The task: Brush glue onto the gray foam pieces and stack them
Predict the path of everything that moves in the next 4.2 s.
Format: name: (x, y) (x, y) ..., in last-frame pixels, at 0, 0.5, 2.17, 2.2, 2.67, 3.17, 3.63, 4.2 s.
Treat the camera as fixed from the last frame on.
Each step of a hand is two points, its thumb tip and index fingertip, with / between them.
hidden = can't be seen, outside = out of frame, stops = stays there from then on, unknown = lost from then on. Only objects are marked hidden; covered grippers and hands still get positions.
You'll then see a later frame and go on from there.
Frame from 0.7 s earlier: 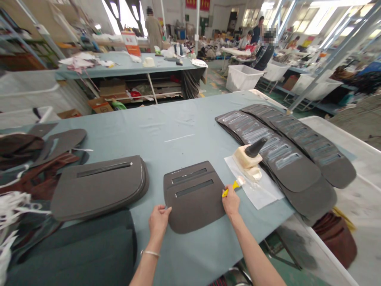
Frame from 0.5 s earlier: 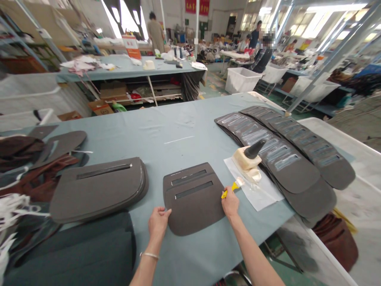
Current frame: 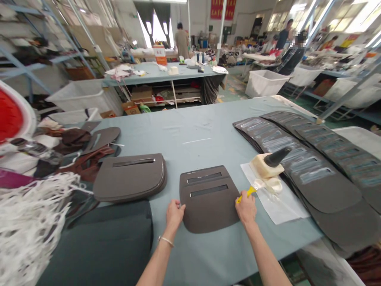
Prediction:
yellow-handled glue brush: (249, 191) (238, 176) (217, 159) (213, 159) (208, 163) (214, 164) (240, 166) (241, 165)
gray slotted foam piece: (210, 207) (211, 208) (205, 164) (204, 164) (200, 155) stops
dark green fabric piece: (98, 246) (98, 246) hidden hidden hidden (197, 172) (209, 173) (208, 173)
left hand: (183, 205)/(179, 204) (186, 195)/(180, 193) unknown
right hand: (241, 199)/(242, 196) (230, 184)/(232, 179) (209, 167)/(210, 165) (207, 168)/(208, 166) (205, 172)/(204, 170) (209, 173)/(210, 172) (234, 174)/(232, 170) (235, 172)/(233, 170)

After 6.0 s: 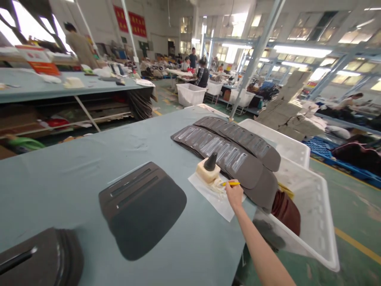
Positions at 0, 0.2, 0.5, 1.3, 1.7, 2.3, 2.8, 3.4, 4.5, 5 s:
yellow-handled glue brush: (231, 184) (231, 187) (226, 196) hidden outside outside outside outside (10, 282) (100, 225)
gray slotted foam piece: (30, 262) (30, 262) (30, 262) (30, 262) (30, 262) (30, 262) (30, 262) (30, 262) outside hidden
right hand: (230, 183)/(229, 183) (228, 186)/(228, 186) (223, 195)/(225, 196) unknown

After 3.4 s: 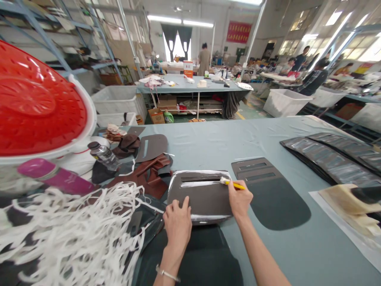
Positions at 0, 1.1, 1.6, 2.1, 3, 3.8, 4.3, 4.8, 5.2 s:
yellow-handled glue brush: (232, 184) (255, 192) (293, 191) (301, 187) (312, 184) (307, 181) (305, 182) (304, 181) (316, 186)
gray slotted foam piece: (199, 195) (199, 195) (275, 207) (294, 206) (277, 205) (277, 204) (276, 205) (279, 203) (279, 202)
dark green fabric piece: (199, 258) (199, 258) (199, 258) (199, 258) (199, 258) (199, 258) (199, 258) (199, 258) outside
left hand: (187, 207)/(187, 197) (238, 187)/(235, 191) (314, 200)/(303, 191) (315, 195)/(326, 188) (268, 204)/(260, 207) (267, 206)/(261, 204) (266, 206)/(260, 204) (268, 205)/(262, 202) (253, 264)/(239, 258)
right hand: (228, 180)/(227, 183) (250, 192)/(244, 191) (291, 190)/(285, 190) unknown

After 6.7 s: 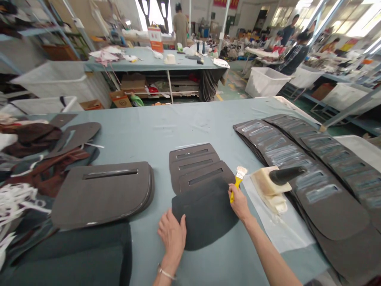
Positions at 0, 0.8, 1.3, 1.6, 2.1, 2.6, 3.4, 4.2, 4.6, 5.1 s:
yellow-handled glue brush: (237, 184) (244, 176) (242, 173) (238, 179) (238, 177) (212, 177) (36, 169) (83, 229) (67, 239) (70, 188)
dark green fabric piece: (205, 213) (216, 204) (214, 205) (207, 209) (207, 207) (203, 208) stops
left hand: (182, 216)/(173, 210) (193, 207)/(187, 199) (187, 204)/(179, 198) (180, 203)/(175, 197) (180, 202)/(174, 196) (152, 215)/(147, 206) (64, 232)/(68, 219) (43, 232)/(59, 218) (21, 221)/(38, 208) (47, 222)/(56, 207)
right hand: (233, 195)/(229, 192) (242, 190)/(237, 183) (235, 184)/(234, 180) (231, 189)/(230, 185) (231, 187)/(230, 183) (203, 188)/(205, 180) (20, 172)/(37, 170) (76, 228)/(82, 232) (60, 239)/(69, 237) (67, 188)/(73, 187)

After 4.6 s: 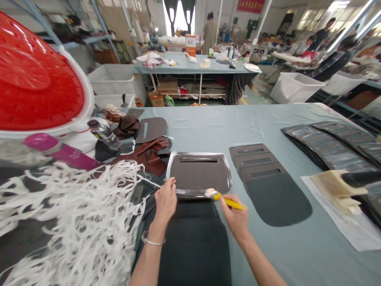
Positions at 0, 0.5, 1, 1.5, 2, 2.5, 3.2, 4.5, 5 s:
yellow-handled glue brush: (223, 199) (204, 165) (218, 159) (247, 171) (249, 171) (314, 188) (318, 183) (317, 183) (315, 182)
gray slotted foam piece: (198, 175) (198, 175) (198, 175) (197, 176) (224, 176) (263, 209) (274, 201) (276, 201) (277, 201)
left hand: (174, 184)/(175, 177) (187, 188)/(186, 178) (189, 186)/(187, 178) (223, 171)/(220, 170) (261, 181)/(255, 177) (270, 203)/(271, 197) (267, 203)/(258, 203) (266, 203)/(260, 201) (267, 204)/(261, 200)
right hand: (221, 198)/(220, 199) (205, 164)/(203, 164) (216, 158)/(214, 158) (242, 172)/(236, 168) (245, 172)/(241, 173) (309, 193)/(307, 189) (312, 190)/(308, 185) (310, 189)/(307, 186) (308, 189)/(306, 186)

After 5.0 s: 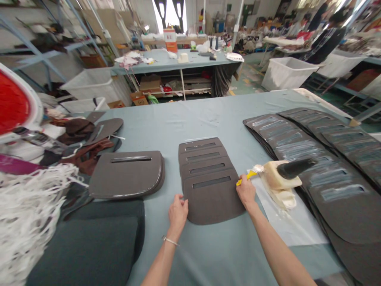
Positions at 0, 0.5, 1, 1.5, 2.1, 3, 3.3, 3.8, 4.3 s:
yellow-handled glue brush: (249, 176) (249, 175) (235, 187) (194, 206) (251, 192) (128, 171) (54, 183) (128, 150) (121, 189)
gray slotted foam piece: (213, 196) (214, 196) (210, 181) stops
dark green fabric piece: (86, 246) (86, 246) (73, 269) (155, 244) (215, 218) (170, 207) stops
left hand: (186, 201)/(183, 197) (187, 201)/(184, 197) (120, 251)/(120, 249) (160, 224)/(162, 214) (203, 245)/(207, 228) (103, 195)/(103, 186) (103, 198)/(105, 189) (98, 195)/(101, 185) (93, 194)/(100, 188)
right hand: (242, 183)/(241, 180) (242, 183)/(241, 180) (221, 194)/(225, 195) (185, 222)/(187, 222) (250, 209)/(242, 203) (122, 173)/(129, 170) (53, 181)/(57, 181) (121, 147)/(132, 151) (118, 187)/(123, 194)

